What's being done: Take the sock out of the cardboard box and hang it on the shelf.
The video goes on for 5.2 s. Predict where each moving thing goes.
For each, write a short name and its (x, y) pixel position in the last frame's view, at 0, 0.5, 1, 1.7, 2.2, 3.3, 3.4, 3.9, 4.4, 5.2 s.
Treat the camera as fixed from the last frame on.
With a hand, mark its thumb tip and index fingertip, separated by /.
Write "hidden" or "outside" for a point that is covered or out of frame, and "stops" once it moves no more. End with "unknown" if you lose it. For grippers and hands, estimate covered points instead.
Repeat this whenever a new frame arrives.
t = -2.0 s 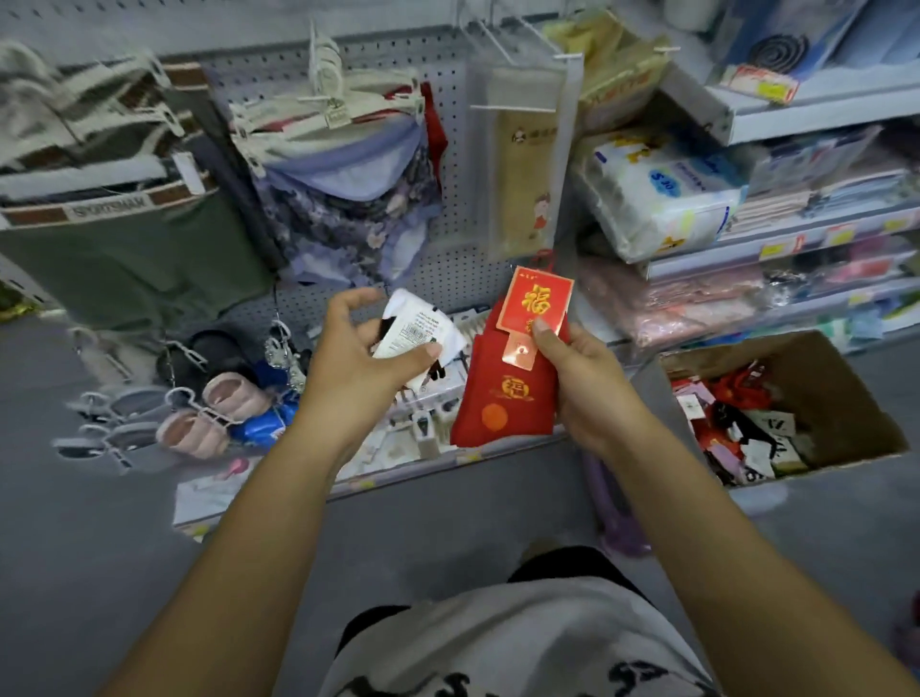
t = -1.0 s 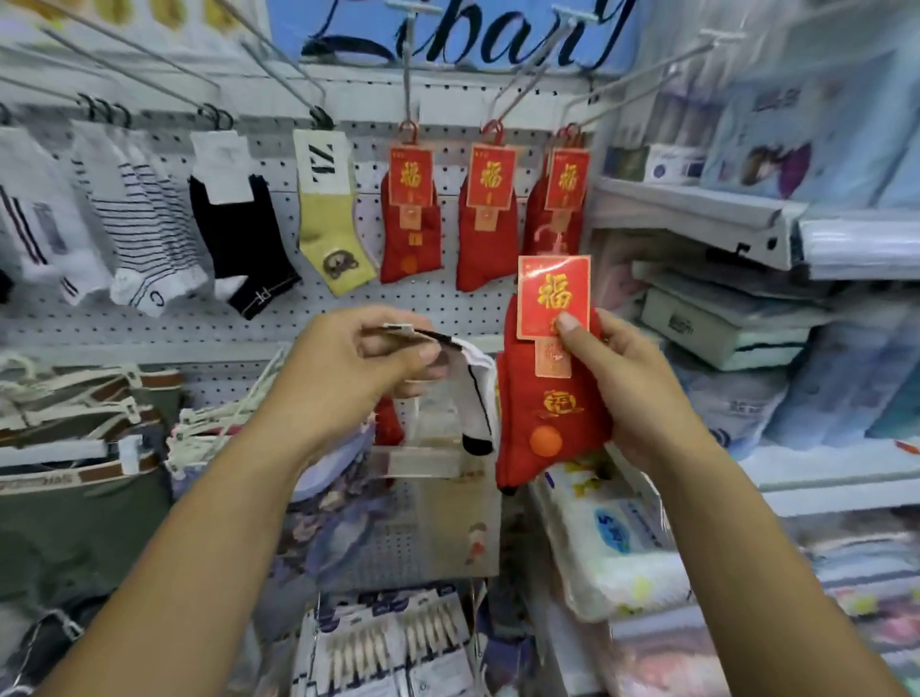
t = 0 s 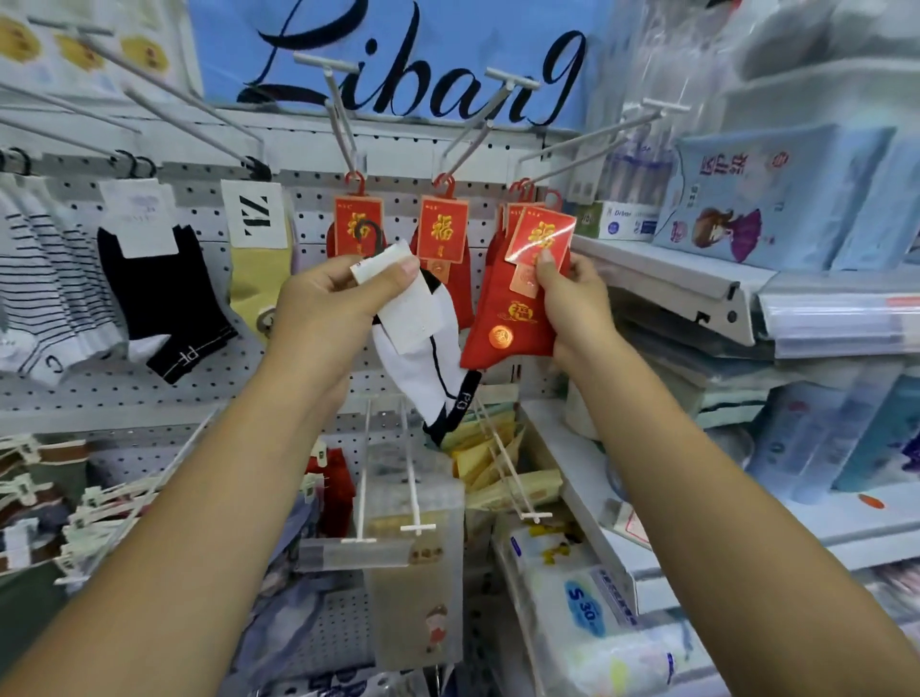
white socks with black trim: (423, 345) (425, 347) (393, 368) (43, 377) outside outside stops
left hand: (416, 265)/(410, 269) (395, 252)/(408, 261) (322, 249)/(349, 256) outside outside outside outside outside outside outside
right hand: (544, 250)/(548, 254) (539, 247)/(543, 250) (396, 266)/(392, 264) outside outside outside outside outside outside outside

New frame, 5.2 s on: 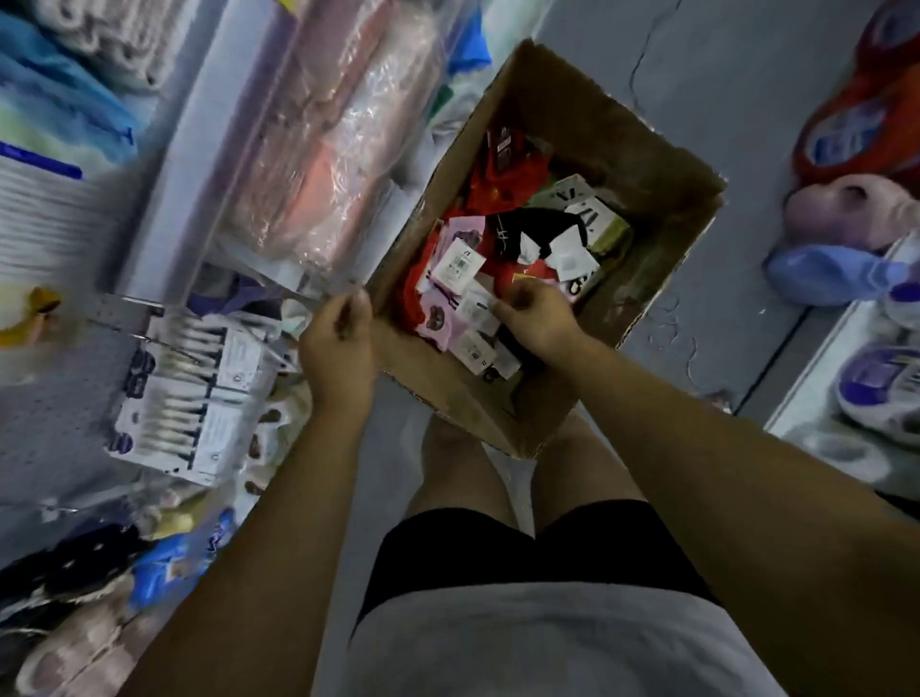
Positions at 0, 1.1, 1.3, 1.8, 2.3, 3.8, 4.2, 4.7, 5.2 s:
pink bear socks with ZL label: (457, 256) (495, 264) (537, 269) (622, 362) (456, 638) outside outside hidden hidden
white socks with red and black stripes: (479, 306) (471, 332) (480, 336) (501, 497) outside outside hidden hidden hidden
left hand: (364, 298)/(368, 307) (368, 299)/(362, 287) (412, 323)/(395, 322) (486, 499)/(471, 474) outside outside unknown
right hand: (490, 303)/(503, 311) (485, 286)/(477, 289) (517, 302)/(500, 294) (630, 436)/(608, 438) outside outside unknown

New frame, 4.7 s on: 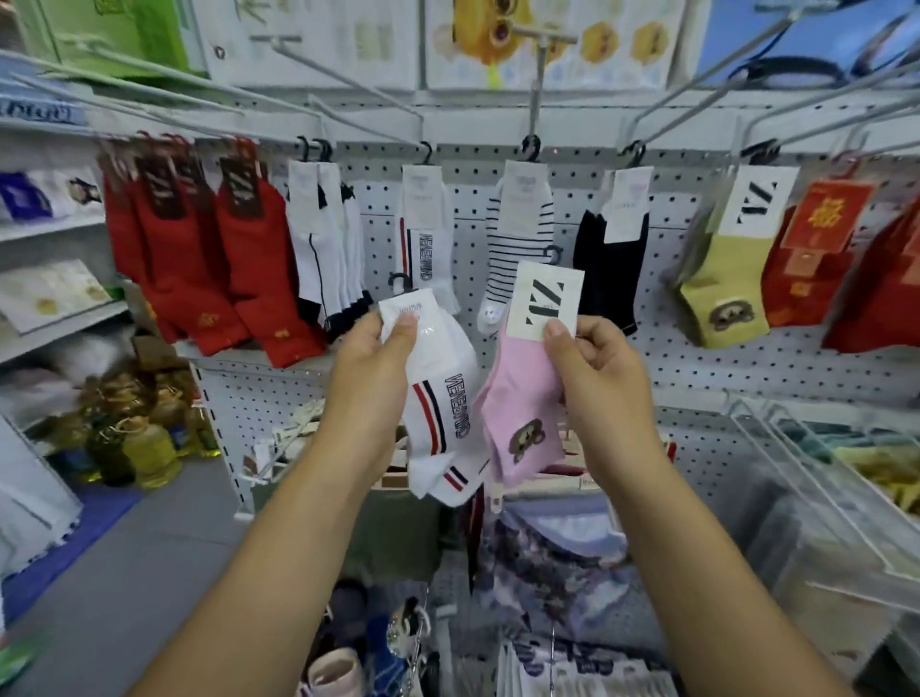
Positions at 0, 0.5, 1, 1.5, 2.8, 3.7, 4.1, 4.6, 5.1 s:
pink bear socks with ZL label: (529, 377) (737, 306) (745, 269) (743, 261) (743, 261) (743, 261) hidden hidden hidden
white socks with red and black stripes: (436, 400) (634, 328) (668, 309) (655, 321) (400, 253) (470, 416) hidden hidden hidden
left hand: (406, 313)/(422, 307) (623, 245)/(642, 242) (644, 223)/(661, 221) (627, 230)/(641, 225) (365, 145)/(363, 126) outside unknown
right hand: (556, 325)/(548, 334) (799, 253)/(780, 262) (785, 216)/(771, 221) (765, 247)/(773, 244) (415, 182)/(429, 182) outside unknown

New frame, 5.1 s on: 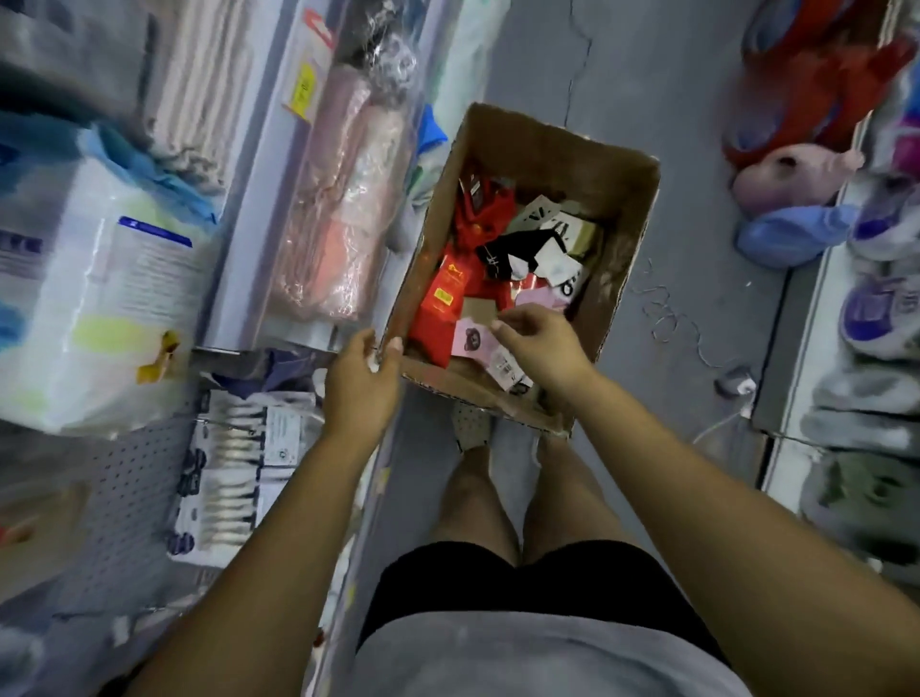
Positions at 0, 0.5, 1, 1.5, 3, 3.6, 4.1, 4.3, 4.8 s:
red socks with gold character: (443, 302) (441, 304) (454, 314) (436, 328) (387, 405) outside outside hidden hidden
red socks with orange dot: (520, 290) (520, 290) (520, 290) (511, 298) (517, 331) (484, 659) outside outside hidden
left hand: (397, 338)/(383, 333) (384, 328)/(394, 340) (398, 310)/(378, 305) (428, 316)/(417, 331) (365, 384)/(361, 363) outside outside unknown
right hand: (497, 327)/(502, 328) (446, 298)/(452, 308) (465, 296)/(458, 307) (515, 283)/(521, 290) (555, 303)/(531, 319) outside/(467, 671) outside unknown

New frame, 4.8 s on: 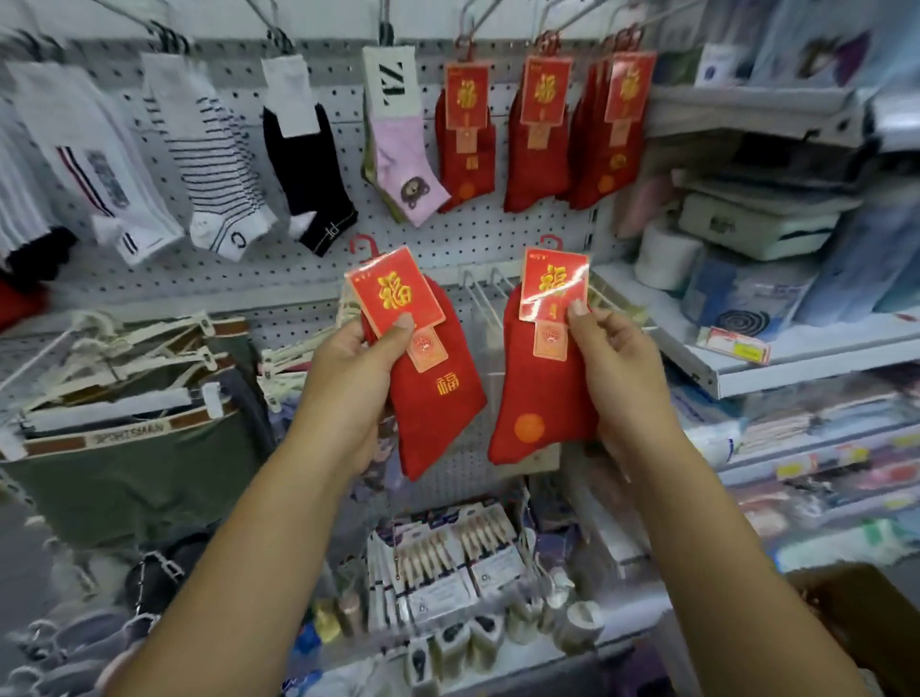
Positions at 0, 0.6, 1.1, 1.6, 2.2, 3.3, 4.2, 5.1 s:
red socks with gold character: (421, 359) (522, 213) (515, 184) (522, 164) (496, 124) (479, 132) hidden hidden
red socks with orange dot: (546, 356) (575, 145) (557, 135) (551, 141) (551, 141) (551, 141) hidden hidden
pink bear socks with ZL label: outside outside outside outside outside outside outside (714, 695)
left hand: (408, 316)/(420, 315) (491, 178)/(504, 183) (485, 148)/(498, 156) (509, 126)/(513, 133) (432, 13)/outside (553, 263)/(557, 233) (770, 622)/(732, 593) (710, 621)/(689, 588)
right hand: (570, 302)/(555, 319) (598, 94)/(584, 122) (569, 96)/(572, 110) (523, 115)/(520, 92) (500, 66)/(500, 29) (592, 316)/(612, 296) outside outside

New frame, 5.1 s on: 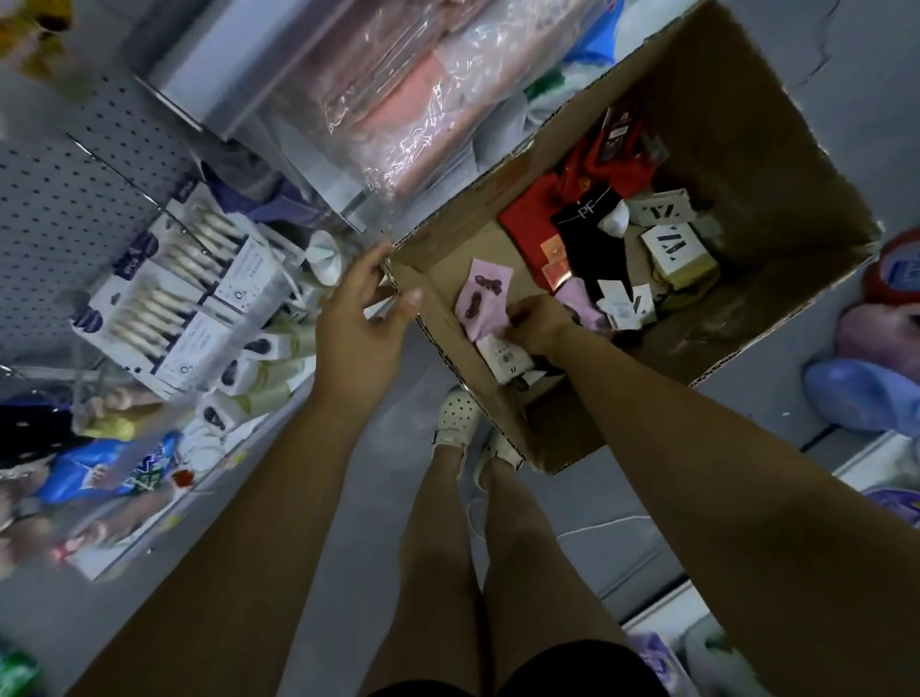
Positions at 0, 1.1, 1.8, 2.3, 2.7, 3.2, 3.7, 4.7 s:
pink bear socks with ZL label: (490, 319) (466, 280) (444, 296) (363, 501) outside outside outside hidden
pink bear socks with ZL label: (584, 303) (573, 310) (619, 257) (482, 461) (220, 561) hidden hidden hidden
left hand: (416, 294)/(389, 246) (447, 292)/(430, 323) (419, 308)/(405, 351) (292, 609)/(315, 501) outside unknown
right hand: (497, 330)/(509, 320) (563, 327)/(560, 295) (633, 239)/(644, 265) (572, 273)/(503, 330) (203, 457)/(296, 436) unknown

